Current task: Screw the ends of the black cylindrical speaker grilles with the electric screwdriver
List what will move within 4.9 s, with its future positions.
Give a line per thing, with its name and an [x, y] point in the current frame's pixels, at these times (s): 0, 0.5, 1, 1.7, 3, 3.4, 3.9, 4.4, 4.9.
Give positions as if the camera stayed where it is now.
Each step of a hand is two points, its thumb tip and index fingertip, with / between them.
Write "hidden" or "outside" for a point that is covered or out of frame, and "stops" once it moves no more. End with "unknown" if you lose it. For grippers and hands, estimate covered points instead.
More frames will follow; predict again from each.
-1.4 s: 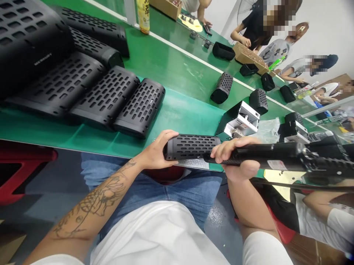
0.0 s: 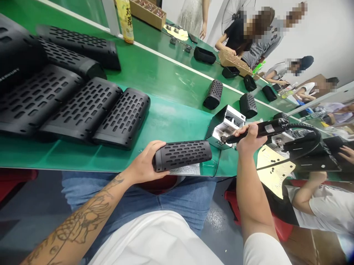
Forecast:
black cylindrical speaker grille: [183, 155] [182, 155] [177, 155] [174, 154] [182, 152] [182, 154] [184, 152] [181, 154] [179, 154]
black electric screwdriver: [262, 130] [224, 182] [199, 180] [270, 138] [249, 156] [244, 159] [269, 127] [278, 140] [232, 157]
left hand: [167, 170]/[166, 143] [170, 172]/[169, 145] [172, 173]/[171, 146] [177, 187]/[161, 170] [177, 163]/[186, 140] [177, 164]/[187, 140] [182, 166]/[187, 141] [167, 168]/[161, 137] [167, 169]/[164, 140]
right hand: [253, 122]/[249, 127] [205, 199]/[192, 174] [165, 196]/[169, 181] [251, 131]/[245, 128] [227, 158]/[227, 158] [219, 163]/[221, 161] [259, 119]/[256, 124] [263, 131]/[259, 132] [204, 158]/[208, 150]

